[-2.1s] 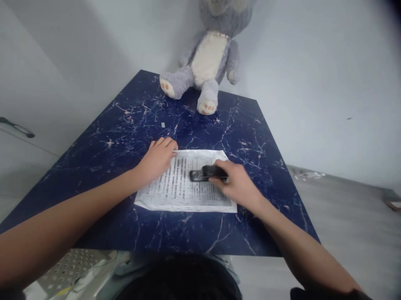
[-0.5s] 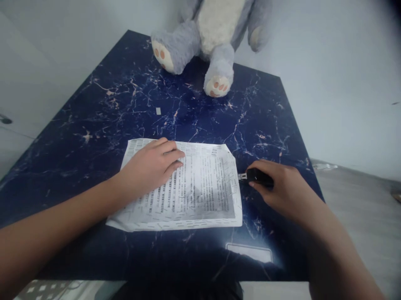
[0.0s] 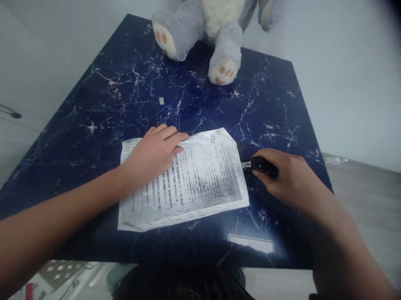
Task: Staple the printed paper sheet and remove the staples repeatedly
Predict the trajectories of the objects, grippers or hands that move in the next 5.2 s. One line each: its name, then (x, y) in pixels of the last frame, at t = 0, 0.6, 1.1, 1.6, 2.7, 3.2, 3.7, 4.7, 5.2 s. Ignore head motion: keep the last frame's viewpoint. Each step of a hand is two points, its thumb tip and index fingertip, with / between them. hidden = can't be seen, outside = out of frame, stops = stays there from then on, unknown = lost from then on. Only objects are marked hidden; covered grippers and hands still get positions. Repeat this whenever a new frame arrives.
black stapler: (261, 166) (253, 177) (236, 181) (255, 173) (208, 168) (226, 161) (222, 159) (220, 155) (228, 163)
printed paper sheet: (183, 180) (181, 184) (179, 187) (179, 187) (179, 187) (221, 173) (214, 172) stops
left hand: (181, 147)/(190, 140) (199, 185)/(216, 168) (200, 189)/(216, 176) (199, 190)/(213, 177) (155, 111)/(161, 120) (186, 136)/(196, 134) (181, 132)/(192, 131) (179, 133)/(184, 125) (246, 196)/(239, 193)
right hand: (259, 172)/(252, 168) (251, 182)/(242, 179) (223, 191)/(230, 183) (259, 185)/(253, 179) (213, 183)/(220, 178) (252, 185)/(234, 174) (230, 180)/(219, 161) (228, 169)/(224, 162) (249, 198)/(244, 197)

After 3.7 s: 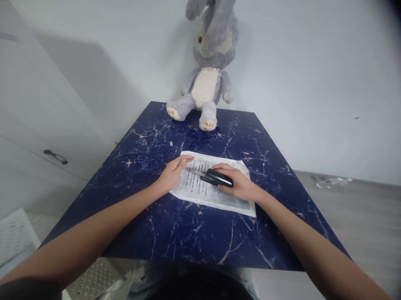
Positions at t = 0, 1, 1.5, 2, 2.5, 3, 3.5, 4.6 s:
black stapler: (217, 178) (216, 176) (218, 176) (214, 175) (214, 175) (214, 175) (210, 170) (211, 171)
left hand: (186, 158)/(193, 158) (185, 159)/(188, 155) (220, 184)/(218, 183) (162, 148)/(169, 143) (163, 149)/(167, 153) (174, 150)/(174, 147) (191, 172)/(195, 169) (197, 176)/(200, 174)
right hand: (219, 186)/(210, 175) (219, 181)/(215, 176) (223, 186)/(217, 182) (253, 156)/(249, 155) (249, 153)/(248, 152) (251, 154)/(251, 156) (211, 186)/(211, 169) (212, 183)/(210, 170)

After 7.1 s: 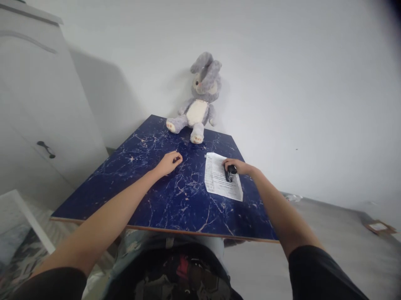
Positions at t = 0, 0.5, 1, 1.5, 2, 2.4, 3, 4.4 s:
black stapler: (230, 172) (194, 164) (189, 187) (220, 179) (221, 176) (218, 176) (214, 183) (211, 185)
printed paper sheet: (223, 177) (188, 169) (180, 189) (183, 194) (183, 197) (182, 194) (178, 195) (178, 198)
left hand: (182, 159)/(182, 162) (159, 144)/(162, 147) (181, 165)/(180, 163) (187, 170)/(188, 166) (189, 167)/(190, 168) (188, 167)/(187, 168) (189, 168)/(186, 170) (191, 170)/(188, 172)
right hand: (232, 171)/(228, 172) (197, 162)/(192, 164) (196, 187)/(191, 183) (222, 181)/(219, 174) (221, 177)/(218, 171) (219, 179)/(215, 170) (220, 185)/(210, 176) (208, 189)/(206, 181)

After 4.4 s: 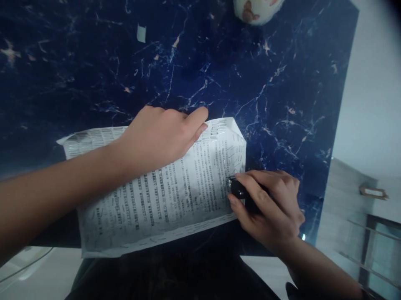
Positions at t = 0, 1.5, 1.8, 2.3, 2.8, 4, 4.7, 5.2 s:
black stapler: (243, 190) (242, 185) (241, 187) (290, 159) (294, 162) (259, 167) (255, 163) (252, 163)
printed paper sheet: (160, 188) (157, 181) (157, 188) (168, 205) (177, 226) (204, 218) stops
left hand: (201, 128)/(194, 125) (198, 129)/(197, 127) (200, 130)/(194, 129) (206, 135)/(199, 132) (204, 176)/(222, 159) (214, 84)/(215, 111) (216, 85)/(213, 112) (219, 97)/(217, 118)
right hand: (232, 191)/(235, 178) (221, 188)/(229, 175) (228, 190)/(235, 176) (289, 158)/(293, 146) (292, 168)/(294, 156) (277, 189)/(257, 142) (271, 185)/(256, 140) (271, 183)/(253, 138)

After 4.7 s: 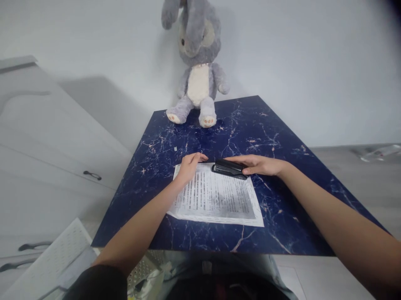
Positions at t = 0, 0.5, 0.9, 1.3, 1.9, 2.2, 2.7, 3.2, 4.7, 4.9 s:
black stapler: (229, 168) (229, 169) (228, 168) (228, 168) (218, 159) (219, 161) (228, 158) (230, 163) (220, 178) (222, 179)
small strip of staples: hidden hidden hidden hidden hidden hidden (199, 159) hidden (200, 153) (210, 159)
left hand: (201, 152)/(208, 159) (204, 154)/(210, 161) (203, 154)/(210, 160) (203, 153)/(209, 160) (200, 150)/(205, 153) (206, 157)/(207, 156) (198, 156)/(202, 153) (212, 163)/(212, 161) (201, 155)/(201, 151) (208, 161)/(207, 155)
right hand: (242, 174)/(224, 160) (242, 174)/(224, 161) (242, 174)/(223, 160) (234, 179)/(219, 163) (226, 168)/(208, 164) (224, 171)/(207, 169) (233, 164)/(220, 153) (230, 175)/(224, 159) (222, 185)/(213, 171) (229, 171)/(212, 163)

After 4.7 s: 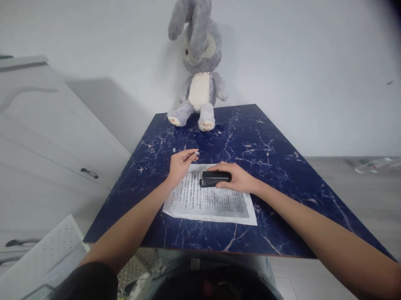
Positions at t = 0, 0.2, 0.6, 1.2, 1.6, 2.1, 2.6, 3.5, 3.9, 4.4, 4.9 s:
black stapler: (216, 178) (217, 179) (217, 179) (217, 179) (217, 179) (217, 179) (215, 179) (222, 171) stops
small strip of staples: (197, 153) (206, 158) (207, 160) (239, 148) stops
small strip of staples: (174, 150) (174, 150) (174, 150) (180, 151) (183, 151) (188, 152) (193, 152) hidden hidden hidden (197, 168)
left hand: (198, 155)/(198, 151) (204, 161)/(204, 155) (208, 163)/(205, 161) (180, 155)/(179, 148) (181, 156)/(182, 152) (184, 155)/(189, 153) (197, 155)/(194, 152) (195, 154)/(195, 152) (196, 154)/(197, 153) (208, 174)/(206, 168) (204, 173)/(204, 169)
right hand: (216, 184)/(208, 171) (223, 170)/(208, 162) (218, 166)/(207, 162) (243, 147)/(240, 148) (243, 149)/(240, 148) (238, 148)/(235, 149) (214, 182)/(211, 176) (237, 172)/(225, 166) (235, 171)/(224, 163) (223, 180)/(218, 171) (223, 179)/(219, 171)

